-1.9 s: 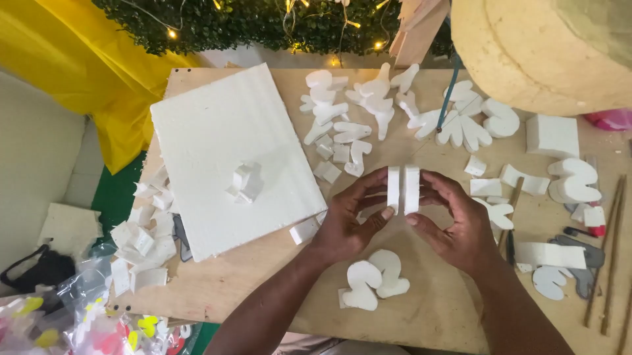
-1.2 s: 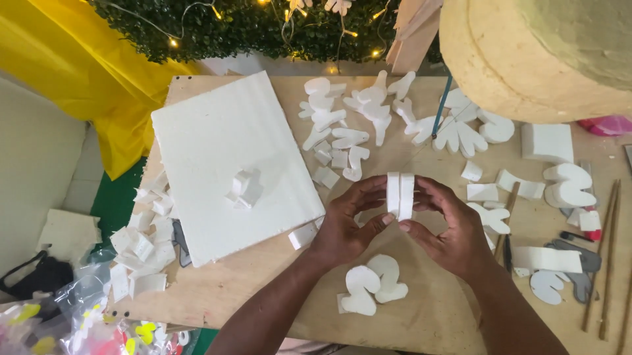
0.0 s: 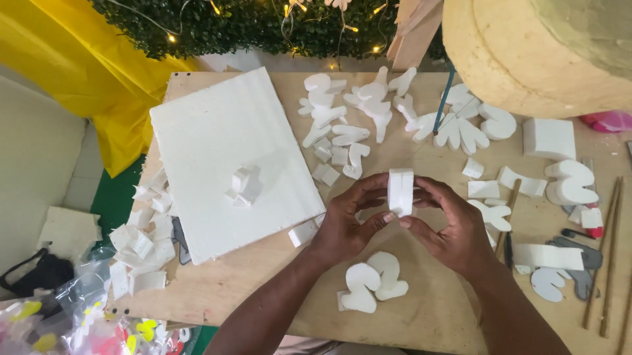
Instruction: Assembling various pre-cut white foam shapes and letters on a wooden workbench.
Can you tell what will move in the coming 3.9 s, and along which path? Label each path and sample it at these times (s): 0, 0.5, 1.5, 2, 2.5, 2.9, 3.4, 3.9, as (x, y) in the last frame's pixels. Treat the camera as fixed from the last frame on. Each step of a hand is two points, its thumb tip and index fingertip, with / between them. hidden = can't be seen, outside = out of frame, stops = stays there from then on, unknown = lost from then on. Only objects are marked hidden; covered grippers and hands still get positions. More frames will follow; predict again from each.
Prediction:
white foam letter A (two stacked slices): (400, 191) (399, 193) (479, 153) (515, 129) (511, 146) stops
white foam X-shaped letter: (492, 215) (492, 215) (492, 215) (492, 215) (492, 215) (492, 215) (472, 210) (415, 225)
left hand: (392, 214)/(389, 173) (393, 217)/(389, 175) (392, 217)/(388, 186) (385, 211)/(388, 193) (378, 205)/(382, 189) (380, 221)/(383, 206) (360, 216)/(366, 207) (352, 207)/(352, 189)
right hand: (406, 222)/(418, 181) (404, 223)/(416, 183) (479, 187)/(510, 143) (517, 157)/(536, 117) (528, 158)/(557, 123) (546, 226)/(568, 187) (494, 229)/(489, 226) (419, 238)/(419, 207)

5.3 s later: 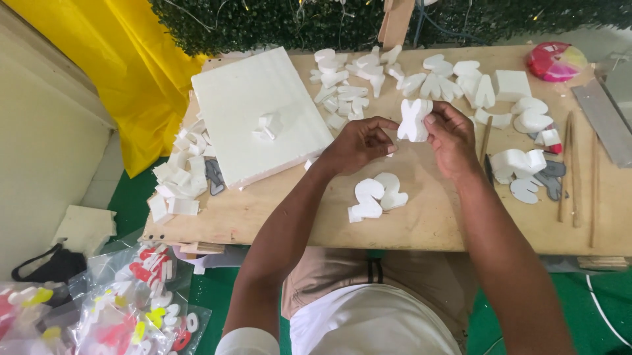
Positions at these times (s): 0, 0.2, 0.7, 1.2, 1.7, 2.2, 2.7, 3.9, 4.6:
white foam X-shaped letter: (415, 120) (416, 119) (414, 120) (404, 126) (401, 126) (399, 126) (393, 124) (380, 116) (399, 132)
left hand: (394, 151)/(400, 129) (393, 159)/(401, 150) (387, 145)/(388, 144) (386, 131)/(387, 129) (390, 129)/(391, 123) (392, 129)/(392, 123) (392, 131)/(389, 115) (388, 128)/(375, 100) (405, 146)/(388, 133)
right hand: (429, 118)/(425, 107) (429, 116)/(426, 105) (427, 117)/(423, 110) (412, 128)/(413, 110) (407, 132)/(410, 109) (409, 129)/(408, 112) (405, 131)/(410, 106) (407, 129)/(403, 123) (509, 87)/(515, 77)

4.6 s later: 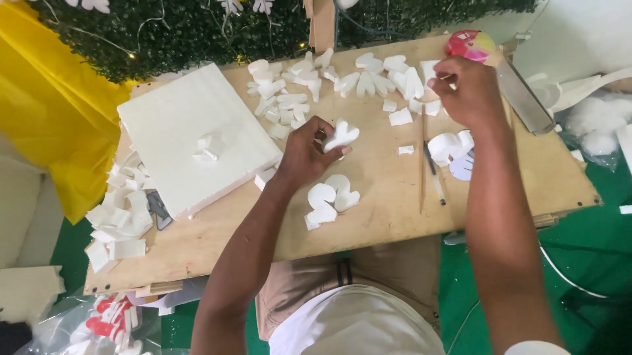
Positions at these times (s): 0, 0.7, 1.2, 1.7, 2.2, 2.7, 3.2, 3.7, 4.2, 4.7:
white foam X-shaped letter: (341, 136) (394, 177) (400, 175) stops
white foam number 3: (462, 96) (466, 90) (334, 125) (326, 125) (323, 124) (332, 135) (336, 131) (335, 128) (338, 128) (343, 139)
left hand: (347, 150)/(329, 140) (377, 197)/(383, 172) (327, 133)/(322, 117) (322, 131)/(312, 115) (318, 128)/(309, 112) (325, 135)/(320, 121) (327, 132)/(321, 117) (332, 138)/(323, 116) (330, 137)/(324, 115) (326, 141)/(319, 116)
right hand: (430, 81)/(434, 71) (464, 96)/(476, 88) (353, 126)/(342, 117) (350, 144)/(345, 135) (362, 167)/(366, 163) (349, 135)/(347, 124) (344, 142)/(347, 135) (350, 140)/(341, 125) (355, 136)/(344, 126) (352, 152)/(355, 133)

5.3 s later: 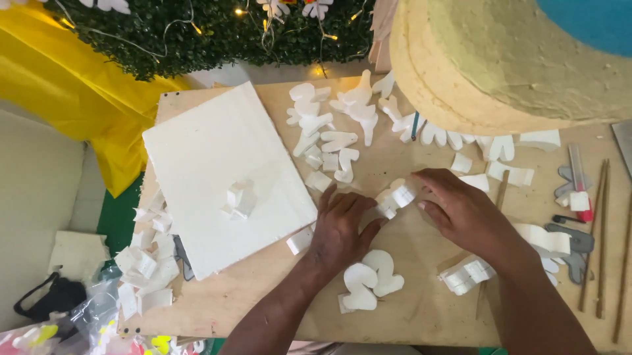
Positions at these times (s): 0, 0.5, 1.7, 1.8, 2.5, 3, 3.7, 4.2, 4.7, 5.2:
white foam X-shaped letter: (467, 274) (467, 274) (468, 199) (464, 199) (488, 208) stops
left hand: (381, 220)/(374, 206) (383, 218)/(372, 207) (390, 229)/(372, 220) (391, 227)/(372, 220) (386, 224)/(384, 195) (386, 223)/(381, 185) (384, 215)/(383, 182) (383, 216)/(384, 184) (386, 217)/(385, 184) (383, 226)/(382, 189)
right hand: (421, 205)/(414, 176) (449, 250)/(438, 210) (481, 214)/(474, 186) (459, 208)/(459, 177) (407, 219)/(403, 178) (403, 219)/(401, 177) (412, 215)/(401, 173) (413, 215)/(402, 176) (411, 216)/(401, 178) (410, 224)/(403, 185)

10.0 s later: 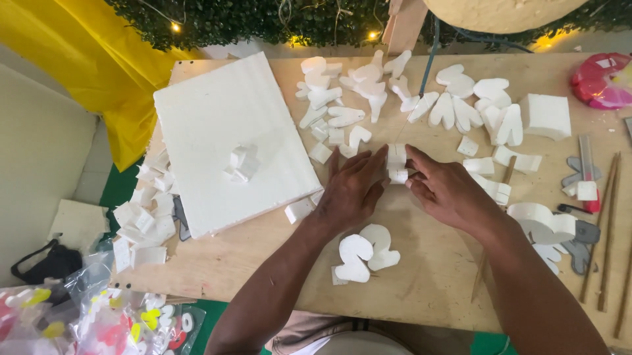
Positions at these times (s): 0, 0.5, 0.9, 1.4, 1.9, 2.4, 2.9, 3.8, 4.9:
right hand: (417, 185)/(406, 147) (420, 183)/(406, 146) (420, 183)/(405, 145) (420, 182)/(404, 142) (418, 181)/(405, 144) (416, 179)/(406, 142) (415, 179)/(409, 144) (414, 174)/(408, 139) (415, 170)/(408, 140)

